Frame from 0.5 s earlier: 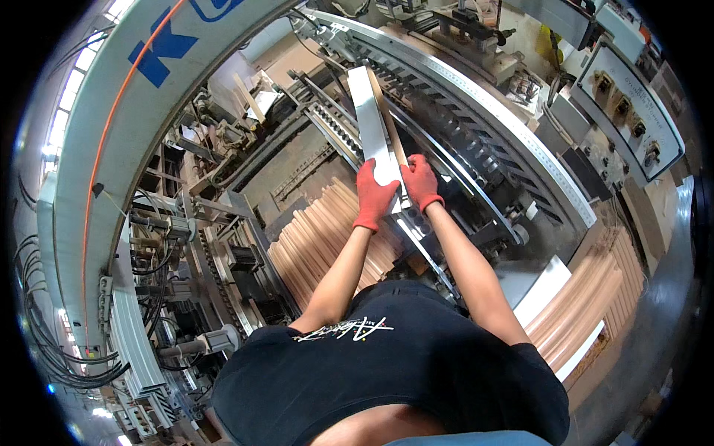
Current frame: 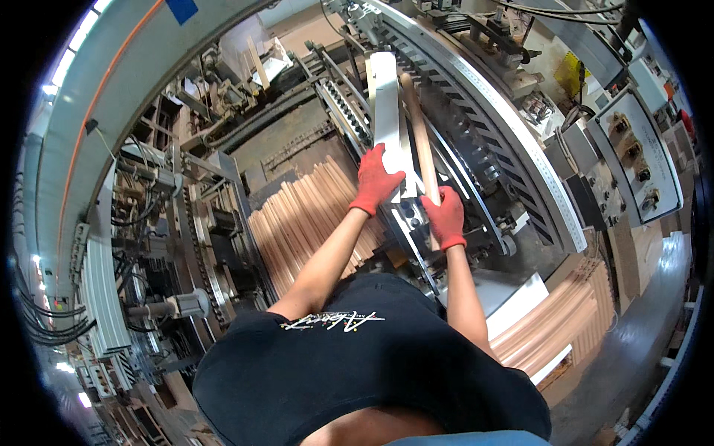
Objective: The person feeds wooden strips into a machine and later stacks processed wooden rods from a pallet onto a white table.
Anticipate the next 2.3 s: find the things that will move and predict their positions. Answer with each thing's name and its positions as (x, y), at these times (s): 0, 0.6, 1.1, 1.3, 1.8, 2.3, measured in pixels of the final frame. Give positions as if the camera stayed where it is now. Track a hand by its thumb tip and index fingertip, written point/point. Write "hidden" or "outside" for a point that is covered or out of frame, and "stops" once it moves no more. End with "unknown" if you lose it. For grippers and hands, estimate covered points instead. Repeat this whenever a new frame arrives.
curved wooden strip with drilled holes: (422, 139) (431, 145) (415, 131) (359, 142) (334, 160) (312, 166)
left hand: (398, 173)/(379, 145) (383, 184)/(358, 154) (386, 179)/(396, 165) (344, 168)/(386, 157) (354, 181)/(335, 148) (297, 171)/(329, 153)
right hand: (426, 196)/(437, 191) (438, 204)/(448, 193) (431, 225)/(444, 199) (410, 243)/(407, 222) (425, 243)/(432, 223) (427, 242)/(433, 222)

